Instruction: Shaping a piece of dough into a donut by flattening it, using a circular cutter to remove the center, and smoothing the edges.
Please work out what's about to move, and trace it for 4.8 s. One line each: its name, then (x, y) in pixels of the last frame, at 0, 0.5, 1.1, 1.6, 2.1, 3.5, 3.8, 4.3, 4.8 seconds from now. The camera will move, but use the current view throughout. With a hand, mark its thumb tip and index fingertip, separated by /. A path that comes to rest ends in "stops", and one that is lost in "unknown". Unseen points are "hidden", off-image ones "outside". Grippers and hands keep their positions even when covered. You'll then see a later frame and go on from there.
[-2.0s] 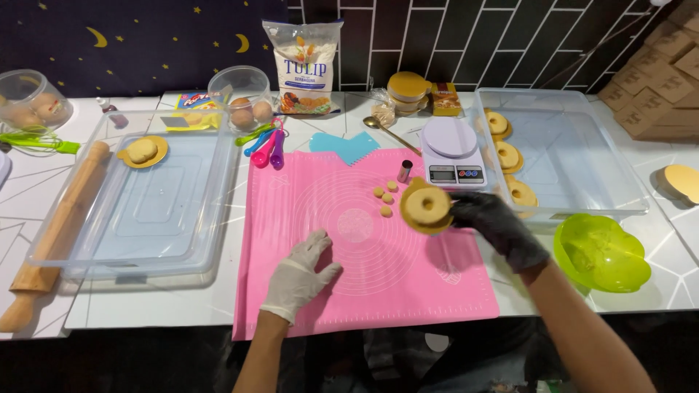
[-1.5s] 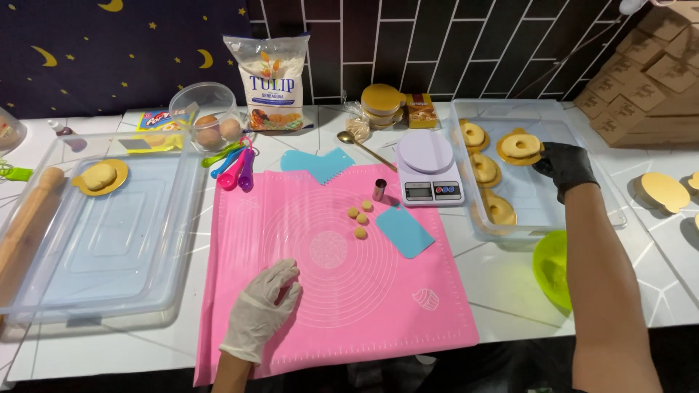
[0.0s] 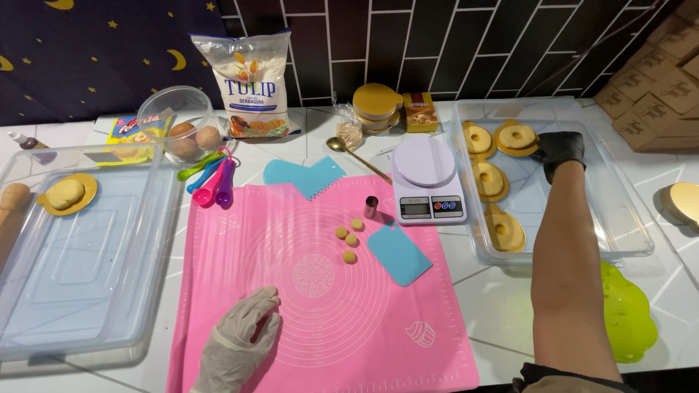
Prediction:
dough ring on a gold round board: (517, 139) (522, 135) (516, 138) (514, 137) (495, 138) stops
lump of yellow dough: (64, 193) (64, 193) (64, 193) (64, 193) (64, 193) (64, 193) (64, 193) (64, 193) (68, 180)
gold round cake board: (69, 195) (69, 195) (69, 195) (69, 195) (69, 195) (69, 195) (69, 195) (57, 189) (50, 190)
left hand: (274, 317)/(276, 300) (275, 317)/(275, 299) (274, 316)/(274, 299) (276, 316)/(276, 298) (277, 313)/(278, 295) (86, 244)/(94, 231) (52, 227)/(64, 221) (51, 204)/(54, 199) (28, 177)/(25, 173)
right hand: (534, 152)/(547, 155) (538, 152)/(546, 158) (540, 152)/(547, 159) (537, 148)/(549, 160) (540, 160)/(556, 156) (290, 329)/(297, 331) (285, 306)/(298, 311) (313, 316)/(308, 307) (328, 319)/(330, 312)

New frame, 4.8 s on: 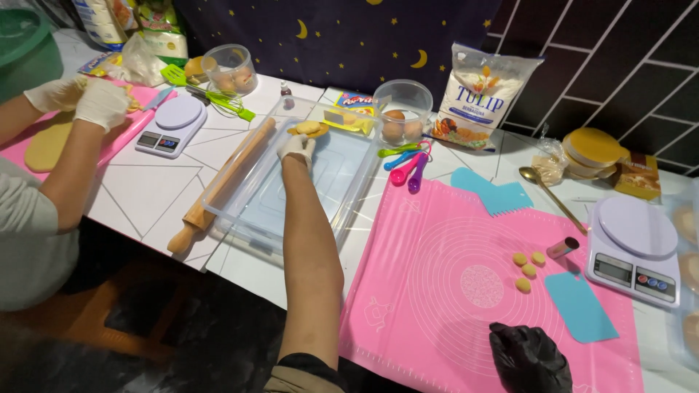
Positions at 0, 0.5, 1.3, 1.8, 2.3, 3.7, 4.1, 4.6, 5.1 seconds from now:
lump of yellow dough: (308, 127) (355, 128) (460, 297) (501, 294) (476, 270) (499, 285) (493, 256) (473, 262) (465, 264)
gold round cake board: (310, 131) (361, 139) (466, 327) (492, 335) stops
left hand: (299, 117)/(293, 113) (339, 151)/(338, 149) (448, 320)/(445, 293) (464, 309)/(464, 271) (468, 245)/(476, 232) (470, 241)/(473, 228) (510, 248)/(510, 229) (462, 228)/(509, 244) (456, 227)/(477, 267)
right hand: (492, 329)/(496, 324) (490, 350)/(493, 345) (456, 327)/(472, 289) (501, 281)/(492, 272) (498, 247)/(480, 249) (537, 250)/(502, 285) (504, 259)/(512, 243) (500, 256)/(542, 248) (511, 264)/(516, 253)

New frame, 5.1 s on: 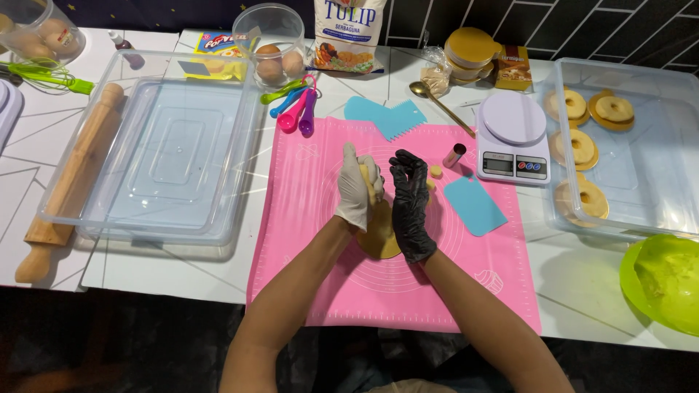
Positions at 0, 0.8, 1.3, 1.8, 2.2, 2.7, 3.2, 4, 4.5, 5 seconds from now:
lump of yellow dough: (367, 181) (396, 174) (398, 189) (388, 167) (395, 188) (402, 200) (372, 174) (374, 173) (368, 165) (362, 176)
left hand: (346, 145)/(372, 180) (349, 139)/(371, 130) (345, 143)/(380, 136) (339, 139)/(373, 135) (337, 137)/(373, 134) (338, 137)/(372, 135) (341, 135)/(387, 136) (341, 145)/(385, 151) (347, 134)/(377, 140) (333, 140)/(366, 167)
right hand: (398, 167)/(402, 156) (393, 161)/(392, 145) (412, 155)/(393, 187) (396, 147)/(384, 164) (408, 157)/(395, 173) (412, 154)/(401, 192) (368, 173)/(385, 135) (386, 168)/(399, 145) (396, 172)/(399, 148) (397, 171)/(398, 150)

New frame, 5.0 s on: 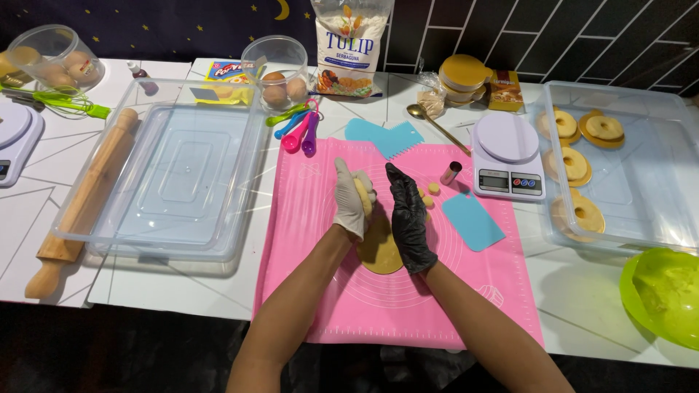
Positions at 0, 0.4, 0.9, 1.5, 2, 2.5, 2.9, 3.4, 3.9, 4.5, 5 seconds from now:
lump of yellow dough: (362, 194) (360, 164) (360, 190) (370, 170) (368, 183) (362, 188) (365, 168) (366, 183) stops
left hand: (334, 160)/(366, 186) (341, 151)/(361, 144) (345, 158)/(364, 172) (355, 157)/(370, 145) (354, 154)/(377, 155) (349, 154)/(369, 178) (348, 154)/(365, 146) (351, 155)/(368, 168) (336, 157)/(363, 186) (351, 153)/(371, 167) (352, 157)/(365, 156)
right hand: (395, 189)/(395, 169) (394, 188)/(394, 169) (397, 192)/(398, 171) (379, 206)/(390, 171) (384, 201)/(393, 171) (393, 188)/(396, 170) stops

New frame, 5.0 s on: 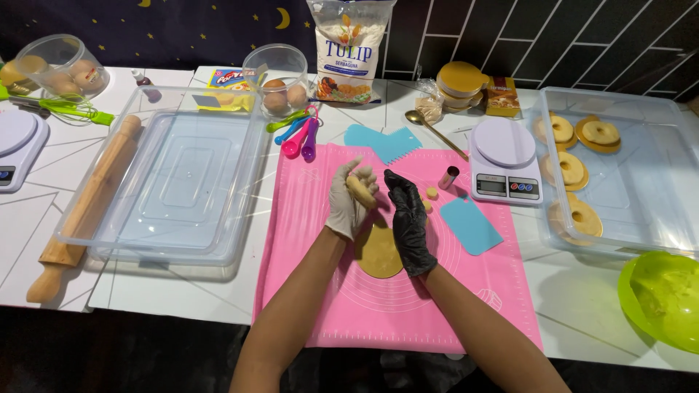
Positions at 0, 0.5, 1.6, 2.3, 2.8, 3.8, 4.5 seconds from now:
left hand: (351, 163)/(363, 161) (341, 159)/(362, 153) (345, 162)/(369, 154) (339, 165)/(366, 163) (348, 159)/(371, 154) (340, 158)/(370, 160) (329, 161)/(361, 150)

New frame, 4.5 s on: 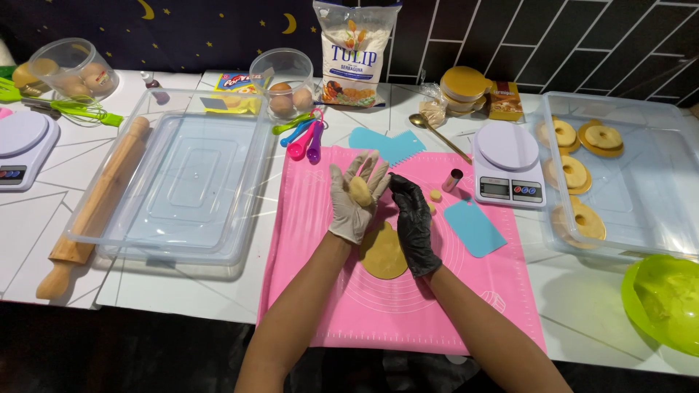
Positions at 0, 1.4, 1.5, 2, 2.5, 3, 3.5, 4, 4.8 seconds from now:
lump of yellow dough: (359, 191) (401, 209) (400, 207) (396, 193) (403, 227) (398, 217) (391, 196) (406, 217) (386, 202)
left hand: (332, 164)/(364, 154) (362, 169)/(389, 143) (366, 170)/(384, 146) (325, 158)/(355, 159) (332, 157)/(365, 162) stops
right hand: (397, 193)/(397, 177) (414, 184)/(392, 175) (412, 183)/(394, 180) (403, 181)/(385, 178) (412, 183)/(404, 210) (403, 182)/(391, 197) (397, 183)/(382, 181) (408, 182)/(403, 204) (400, 188)/(386, 185)

